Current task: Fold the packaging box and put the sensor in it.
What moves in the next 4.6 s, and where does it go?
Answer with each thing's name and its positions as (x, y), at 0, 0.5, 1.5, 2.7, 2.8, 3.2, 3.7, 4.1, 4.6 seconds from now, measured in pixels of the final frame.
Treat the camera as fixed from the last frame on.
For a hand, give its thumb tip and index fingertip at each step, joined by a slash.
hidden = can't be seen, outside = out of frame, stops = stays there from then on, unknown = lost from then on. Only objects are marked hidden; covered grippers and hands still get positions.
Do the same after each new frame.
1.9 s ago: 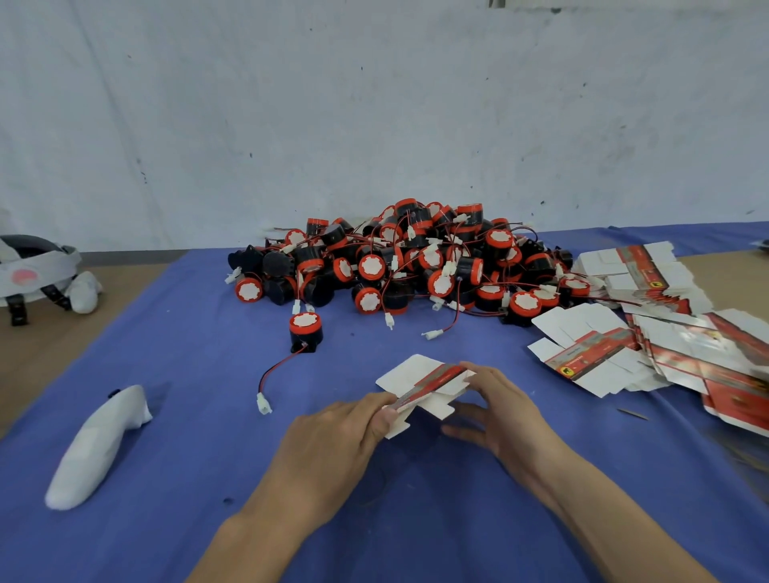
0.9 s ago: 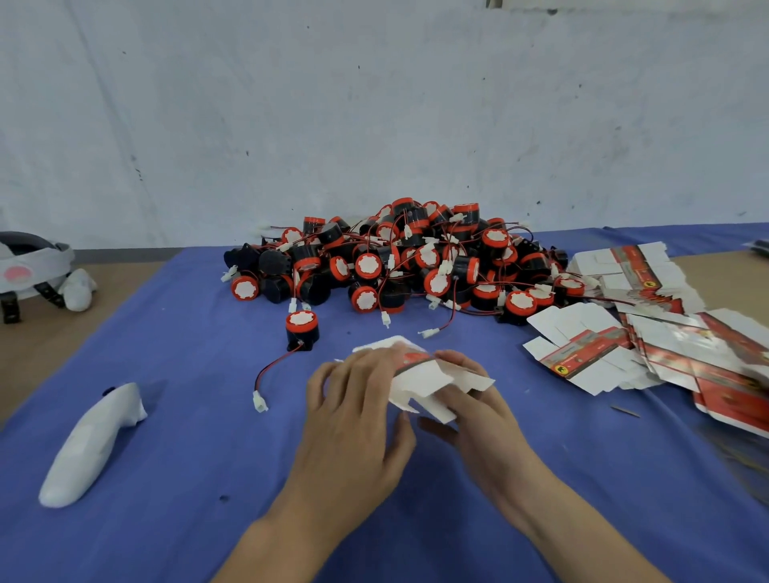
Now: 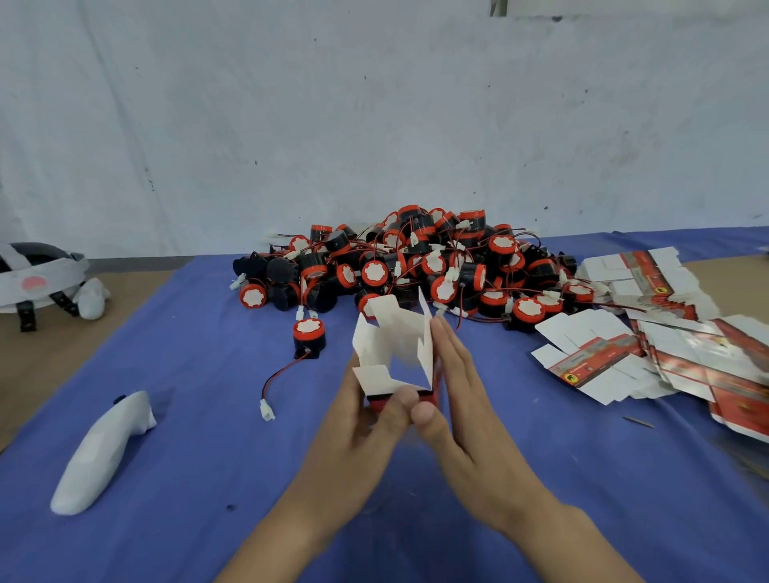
red and white packaging box: (394, 355) (398, 371) (399, 375) (388, 375) (390, 374) (407, 387) (401, 391) (392, 394) (387, 385)
left hand: (414, 398)/(404, 355) (396, 375)/(431, 370) (388, 364)/(407, 338) (367, 369)/(386, 328) (367, 369)/(384, 330) (372, 345)/(399, 328) (393, 369)/(415, 366) (399, 385)/(397, 367) (364, 360)/(392, 358)
right hand: (414, 396)/(438, 314) (404, 376)/(411, 328) (406, 363)/(395, 367) (393, 373)/(384, 319) (390, 374)/(379, 337) (415, 383)/(398, 368) (402, 380)/(401, 339) (401, 389)/(400, 328) (400, 385)/(405, 322)

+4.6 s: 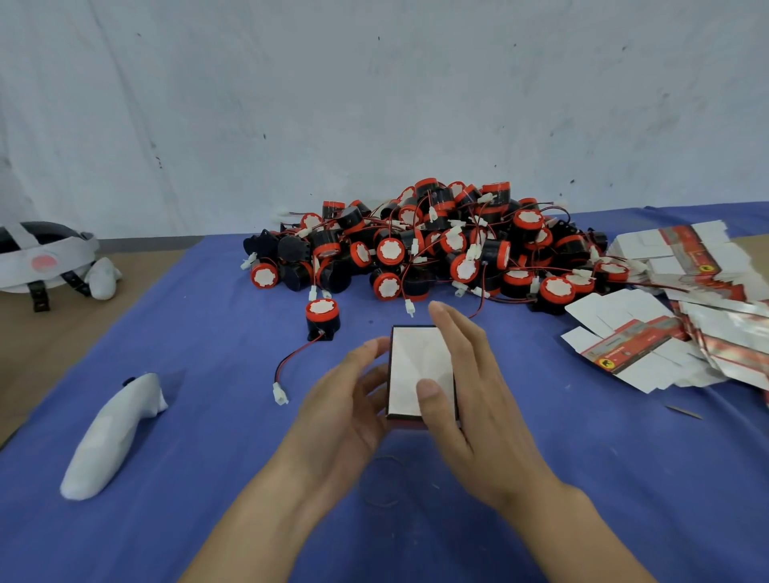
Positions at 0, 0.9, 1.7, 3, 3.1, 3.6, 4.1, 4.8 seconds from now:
red and white packaging box: (421, 376) (390, 383) (441, 351) stops
red and black wired sensor: (322, 316) (322, 316) (319, 323) (428, 402) (415, 416) (551, 339) (512, 341) (449, 333)
left hand: (384, 344)/(414, 341) (399, 423)/(417, 418) (245, 319)/(254, 302) (347, 206)/(335, 225) (362, 192)/(340, 220) (473, 352)/(442, 358) (506, 398)/(503, 388) (427, 323)/(420, 298)
right hand: (425, 372)/(430, 301) (405, 445)/(410, 363) (493, 342)/(496, 292) (429, 360)/(395, 367) (411, 373)/(386, 376) (579, 304)/(547, 310) (500, 315)/(499, 311) (445, 362)/(456, 313)

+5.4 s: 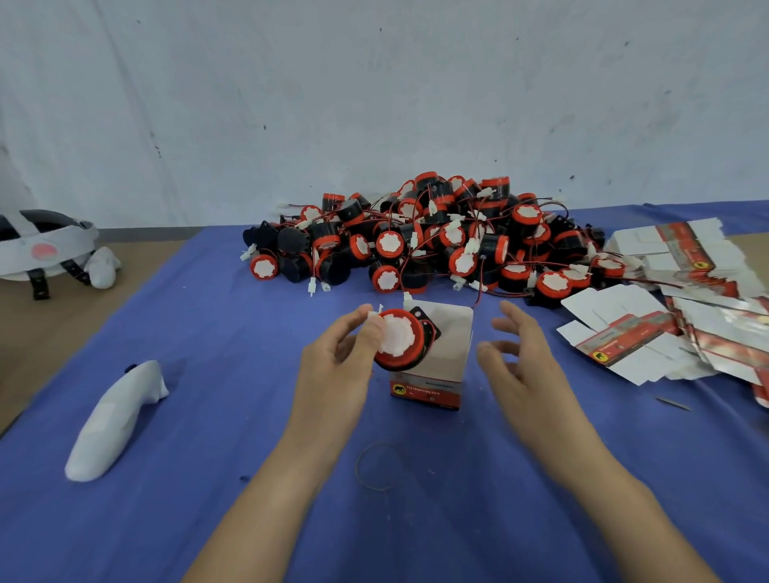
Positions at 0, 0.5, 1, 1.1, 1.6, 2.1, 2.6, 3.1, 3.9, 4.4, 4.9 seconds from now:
red and white packaging box: (433, 367) (408, 377) (404, 387) (405, 387) (397, 379) (402, 380) (403, 383) (398, 384) (398, 386) (387, 390) (385, 390)
red and black wired sensor: (401, 338) (399, 360) (403, 375) (404, 375) (388, 381) (397, 386) (398, 387) (397, 387) (398, 389) (379, 399) (379, 399)
left hand: (374, 316)/(378, 301) (386, 330)/(392, 305) (402, 349)/(377, 335) (403, 352)/(376, 335) (380, 361)/(370, 347) (389, 355)/(377, 355) (388, 356)/(384, 339) (362, 365)/(359, 369) (364, 367)/(353, 390) (334, 344)/(353, 332) (366, 361)/(373, 360)
right hand: (480, 342)/(496, 295) (416, 400)/(421, 348) (406, 408)/(407, 352) (407, 407)/(406, 354) (405, 410)/(412, 360) (406, 408)/(407, 354) (406, 387)/(398, 365) (408, 383)/(398, 362) (409, 388)/(397, 367) (425, 357)/(392, 368) (437, 368)/(414, 354)

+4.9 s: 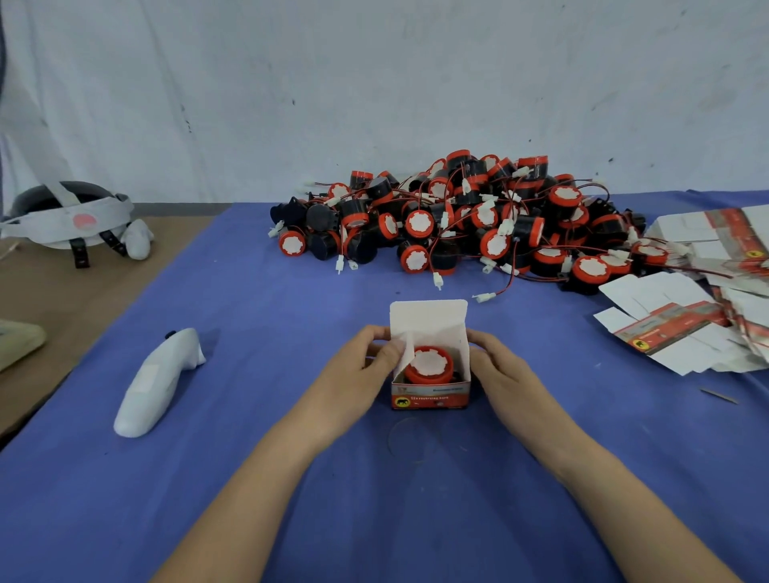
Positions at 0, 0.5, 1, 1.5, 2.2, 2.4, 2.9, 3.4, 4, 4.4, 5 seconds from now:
red and white packaging box: (430, 363) (426, 364) (428, 363) (425, 362) (428, 376) (428, 382) (425, 394) (427, 393) (426, 395) stops
red and black wired sensor: (429, 365) (429, 365) (429, 365) (429, 365) (429, 365) (429, 365) (430, 392) hidden hidden hidden hidden
left hand: (400, 337)/(407, 336) (404, 346)/(412, 334) (405, 339)/(413, 336) (405, 329)/(409, 345) (406, 342)/(411, 335) (398, 348)/(408, 349) (398, 361)/(412, 356) (417, 410)/(415, 365) (410, 388)/(418, 368) (408, 396)/(418, 378) (402, 408)/(420, 383)
right hand: (471, 348)/(448, 333) (468, 340)/(449, 328) (468, 343)/(444, 335) (461, 343)/(436, 338) (447, 356)/(440, 345) (448, 354)/(444, 356) (463, 360)/(431, 357) (441, 401)/(423, 355) (442, 382)/(420, 368) (444, 395)/(416, 369) (444, 407)/(425, 378)

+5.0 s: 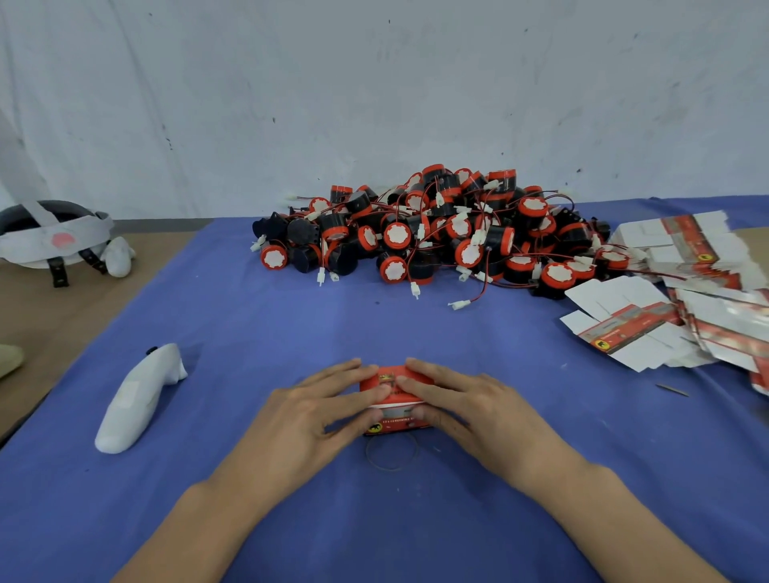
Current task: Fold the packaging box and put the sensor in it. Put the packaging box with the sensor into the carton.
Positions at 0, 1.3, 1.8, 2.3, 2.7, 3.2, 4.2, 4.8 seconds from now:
red and white packaging box: (395, 399) (455, 340) outside hidden hidden hidden hidden hidden
red and white packaging box: (626, 323) (626, 323) (626, 323) (626, 323) (626, 323) (633, 324) (460, 385) (452, 389)
left hand: (376, 412)/(394, 388) (421, 299)/(446, 323) outside outside (413, 319)/(404, 302) (382, 337)/(388, 330) (383, 339)/(388, 330) (491, 434)/(484, 368)
right hand: (418, 410)/(400, 383) (478, 307)/(457, 327) outside outside (526, 334)/(530, 308) (544, 337)/(569, 310) (449, 379)/(441, 347) (489, 363)/(497, 329)

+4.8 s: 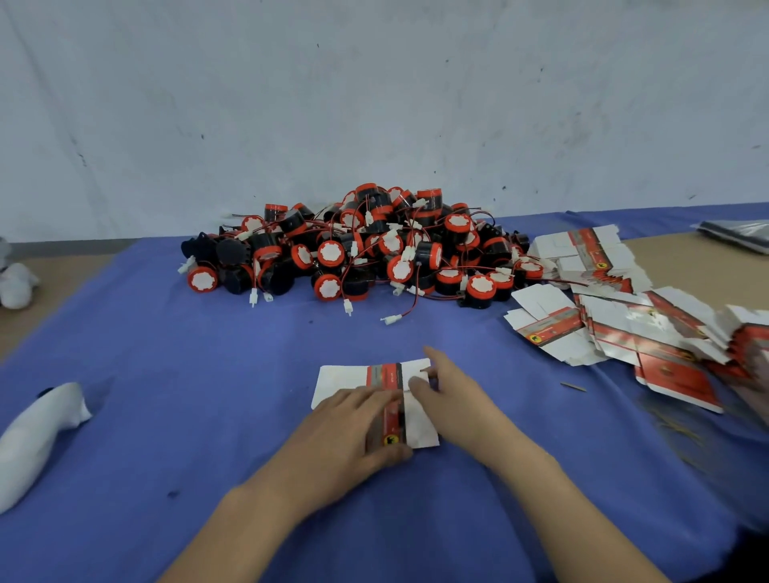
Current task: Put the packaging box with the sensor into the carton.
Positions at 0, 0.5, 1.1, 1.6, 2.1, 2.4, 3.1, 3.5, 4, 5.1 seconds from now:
red and white packaging box: (382, 404) (370, 387) (370, 386) (371, 383) (372, 378) (367, 373) (359, 374) (358, 375) (362, 360) (344, 352)
left hand: (410, 446)/(405, 382) (393, 435)/(390, 375) (392, 438)/(390, 377) (393, 437)/(394, 379) (395, 436)/(394, 371) (392, 432)/(391, 369) (385, 422)/(366, 334) (384, 422)/(365, 334) (361, 407)/(379, 346) (360, 397)/(356, 318)
right hand: (411, 377)/(420, 342) (404, 358)/(410, 335) (405, 351)/(405, 346) (409, 357)/(401, 361) (405, 360)/(391, 361) (394, 355)/(392, 352) (374, 346)/(361, 351) (373, 320)/(372, 335) (393, 317)/(357, 337) (362, 356)/(338, 344)

